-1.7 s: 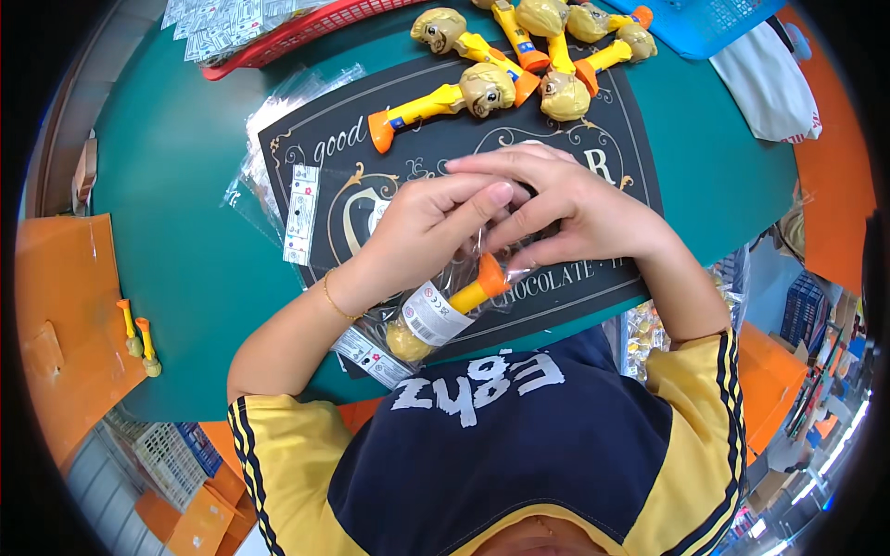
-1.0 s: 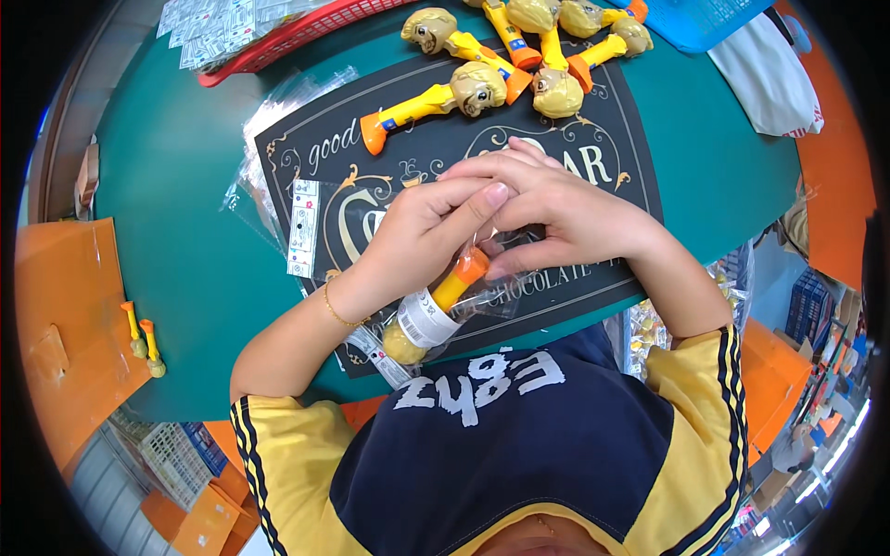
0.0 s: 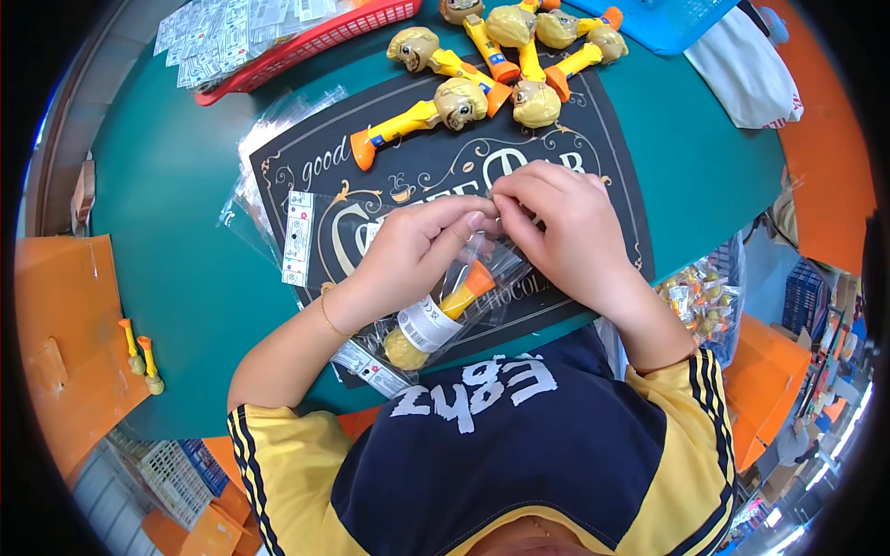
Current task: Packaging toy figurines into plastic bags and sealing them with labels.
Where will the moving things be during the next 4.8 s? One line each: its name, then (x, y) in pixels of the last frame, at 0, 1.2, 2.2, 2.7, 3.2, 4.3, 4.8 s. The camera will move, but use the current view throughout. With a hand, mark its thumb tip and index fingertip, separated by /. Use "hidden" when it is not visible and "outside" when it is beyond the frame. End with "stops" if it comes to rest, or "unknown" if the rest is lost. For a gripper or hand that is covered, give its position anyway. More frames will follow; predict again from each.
yellow figurine in clear labelled bag: (438, 314) (442, 307) (451, 295) (451, 301) (450, 315) (444, 297) (454, 286)
left hand: (477, 220)/(496, 210) (468, 200)/(494, 195) (458, 185)/(486, 178) (447, 183)/(480, 175) (470, 206)/(500, 193) (446, 183)/(473, 175) (466, 218)/(468, 200)
right hand: (506, 207)/(506, 196) (668, 194)/(664, 185) (670, 204)/(674, 197) (603, 291)/(598, 277) (525, 278)/(499, 245) (512, 268)/(511, 232) (503, 256)/(508, 249)

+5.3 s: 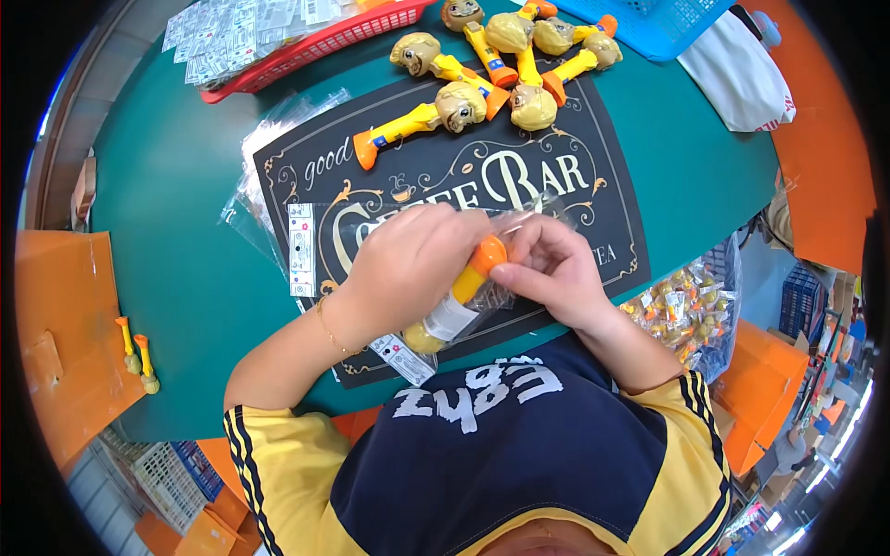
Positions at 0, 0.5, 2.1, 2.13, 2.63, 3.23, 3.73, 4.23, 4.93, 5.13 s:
yellow figurine in clear labelled bag: (456, 295) (463, 282) (490, 283) (490, 283) (503, 282) (721, 165) stops
yellow figurine with orange base: (583, 63) (583, 63) (583, 63) (583, 63) (583, 63) (583, 63) (617, 91) (522, 171) (520, 163) (518, 172)
clear plastic bag with label: (339, 252) (339, 252) (339, 252) (339, 252) (339, 252) (428, 256) (431, 262) (430, 273) (426, 271) (430, 262)
left hand: (474, 242)/(481, 232) (449, 193)/(457, 197) (444, 207)/(459, 208) (446, 211)/(460, 211) (470, 234)/(486, 177) (483, 277)/(495, 243) (479, 264)/(473, 235) (484, 252)/(475, 239) (479, 246)/(474, 239) (476, 241)/(472, 236)
right hand: (496, 284)/(516, 267) (510, 243)/(518, 245) (554, 212)/(537, 228) (555, 210)/(538, 228) (543, 246)/(539, 159) (704, 122)/(709, 100) (594, 108)/(611, 94) (555, 190)/(537, 175) (540, 177)/(534, 167) (541, 192)/(534, 175)

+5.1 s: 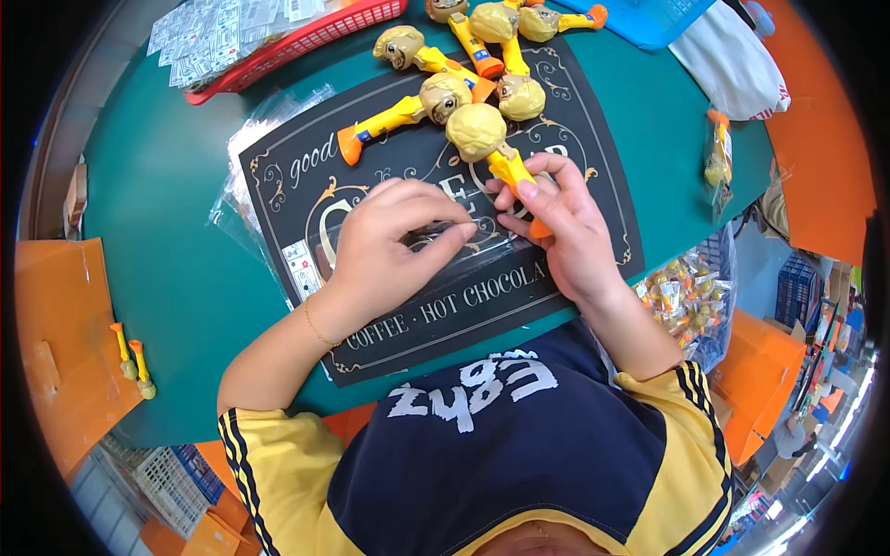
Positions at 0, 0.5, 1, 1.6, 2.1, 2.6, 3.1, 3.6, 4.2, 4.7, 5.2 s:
yellow figurine with orange base: (503, 163) (538, 226) (478, 237) (469, 232) (447, 224) (443, 230) (433, 225) (439, 229) (421, 274) (427, 284) (416, 300)
clear plastic bag with label: (417, 257) (416, 257) (414, 280) (432, 265) (423, 255) (423, 250) (421, 249) (425, 254) (424, 274) (424, 286) (408, 305)
left hand: (463, 234)/(459, 229) (476, 243)/(472, 232) (433, 223)/(429, 201) (450, 211)/(452, 217) (431, 186)/(436, 188) (425, 177)/(430, 184) (418, 171)/(426, 177) (422, 173)/(433, 182) (433, 190)/(438, 197) (433, 195)/(432, 205) (461, 206)/(456, 191)
right hand: (529, 183)/(522, 166) (556, 246)/(549, 212) (522, 247)/(499, 211) (525, 217)/(506, 176) (497, 241)/(498, 194) (505, 218)/(508, 201) (486, 236)/(488, 192) (496, 217)/(503, 202) (514, 242)/(537, 242) (511, 243)/(493, 189) (474, 243)/(466, 210)

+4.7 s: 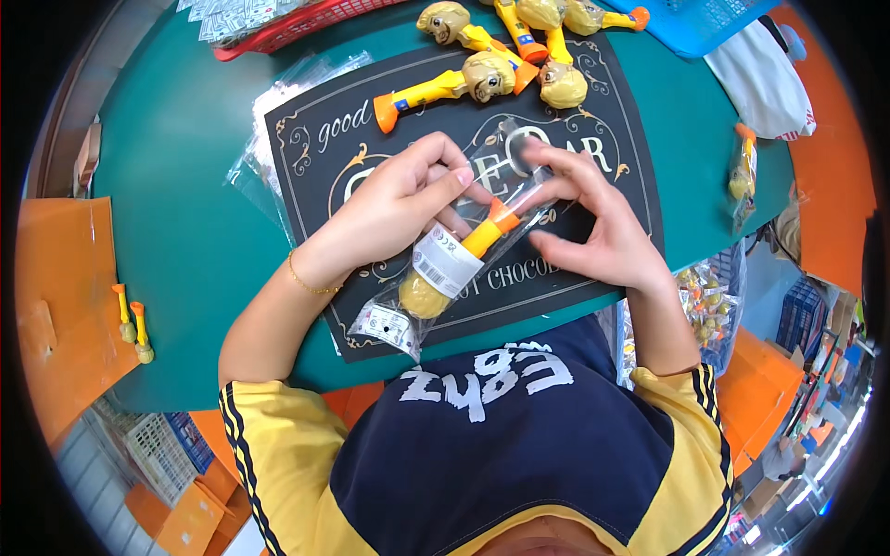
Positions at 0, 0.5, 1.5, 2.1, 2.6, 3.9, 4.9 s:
yellow figurine with orange base: (459, 260) (442, 277) (451, 283) (479, 273) (477, 268) (490, 260) (471, 233)
clear plastic bag with label: (449, 264) (430, 282) (441, 287) (468, 284) (470, 276) (485, 271) (462, 245)
left hand: (468, 172)/(464, 183) (495, 187)/(488, 172) (482, 181)/(495, 181) (463, 145)/(483, 145) (488, 186)/(493, 178) (442, 171)/(446, 177) (415, 111)/(422, 88)
right hand: (542, 229)/(529, 173) (504, 225)/(500, 191) (573, 166)/(579, 157) (619, 263)/(612, 255) (535, 211)/(535, 208) (554, 193)/(545, 188) (526, 217)/(541, 203)

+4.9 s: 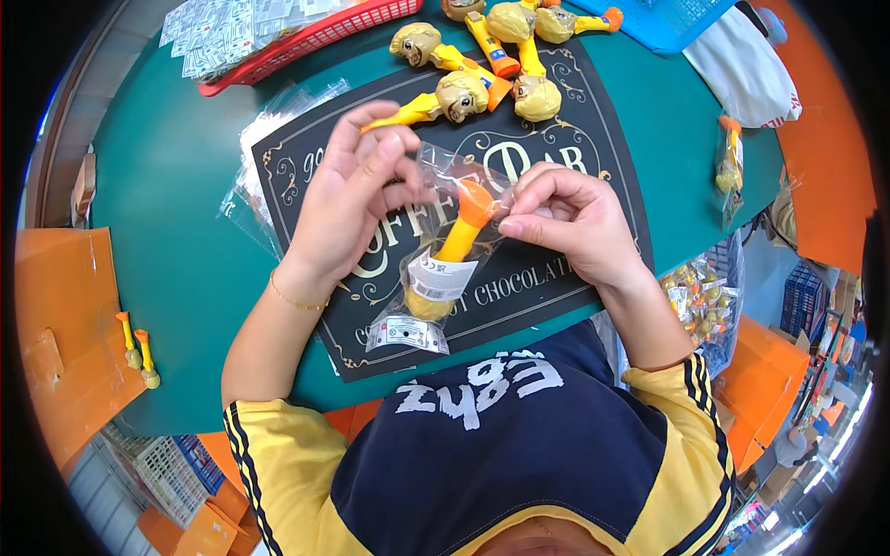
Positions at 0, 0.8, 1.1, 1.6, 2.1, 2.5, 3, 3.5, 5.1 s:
yellow figurine with orange base: (451, 254) (454, 250) (443, 279) (465, 263) (752, 170) (753, 183) stops
clear plastic bag with label: (442, 267) (443, 262) (432, 293) (455, 280) (752, 178) (752, 187) stops
yellow figurine with orange base: (533, 74) (533, 74) (533, 74) (533, 74) (533, 74) (533, 74) (530, 80) (582, 83) (510, 242)
clear plastic bag with label: hidden hidden hidden hidden hidden hidden (248, 51) (435, 257) (411, 285)
left hand: (388, 138)/(395, 114) (415, 167)/(417, 140) (457, 201)/(449, 209) (439, 190)/(411, 221) (342, 105)/(334, 94) (287, 25)/(289, 4) (211, 82)/(204, 94) (389, 288)/(374, 297) (479, 250)/(467, 212)
right hand: (506, 233)/(519, 218) (517, 239)/(534, 228) (504, 265)/(525, 257) (469, 268)/(472, 187) (739, 154)/(764, 129) (641, 144)/(657, 103) (553, 76)/(526, 55) (602, 110)/(553, 108) (536, 255)/(525, 226)

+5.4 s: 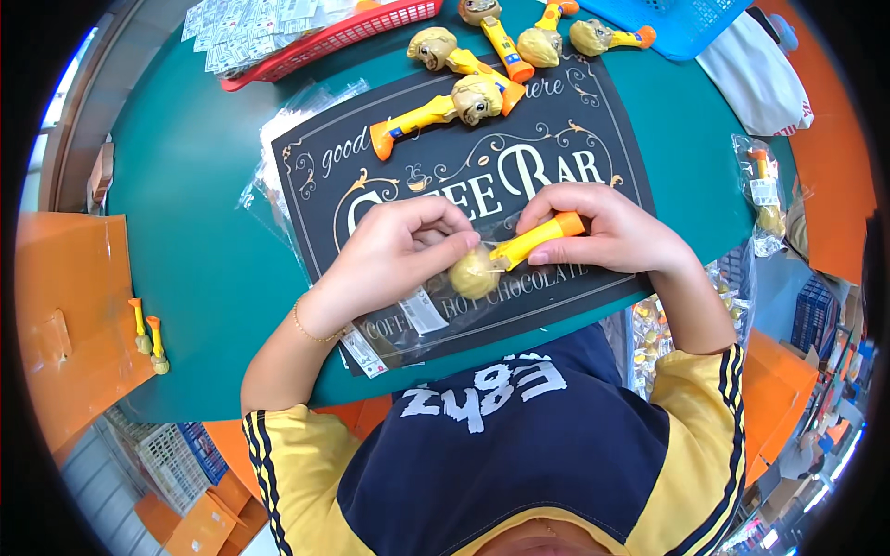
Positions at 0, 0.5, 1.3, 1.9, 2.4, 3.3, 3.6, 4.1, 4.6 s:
yellow figurine with orange base: (513, 252) (491, 252) (441, 300) (441, 303) (435, 299) (447, 304) (446, 311) (458, 289) (463, 303)
clear plastic bag with label: (428, 299) (449, 286) (438, 302) (436, 305) (429, 308) (442, 309) (443, 316) (452, 296) (456, 309)
left hand: (473, 245)/(466, 239) (463, 213)/(465, 216) (460, 205)/(457, 202) (480, 215)/(480, 212) (480, 209)/(482, 208) (468, 198)/(485, 192) (474, 213)/(491, 203) (449, 180)/(472, 174) (469, 213)/(483, 195)
right hand: (533, 262)/(526, 237) (545, 228)/(542, 186) (510, 263)/(517, 259) (498, 253)/(501, 244) (496, 273)/(502, 231) (502, 210)/(498, 196) (507, 202)/(508, 195) (672, 324)/(666, 309) (492, 290)/(481, 232)

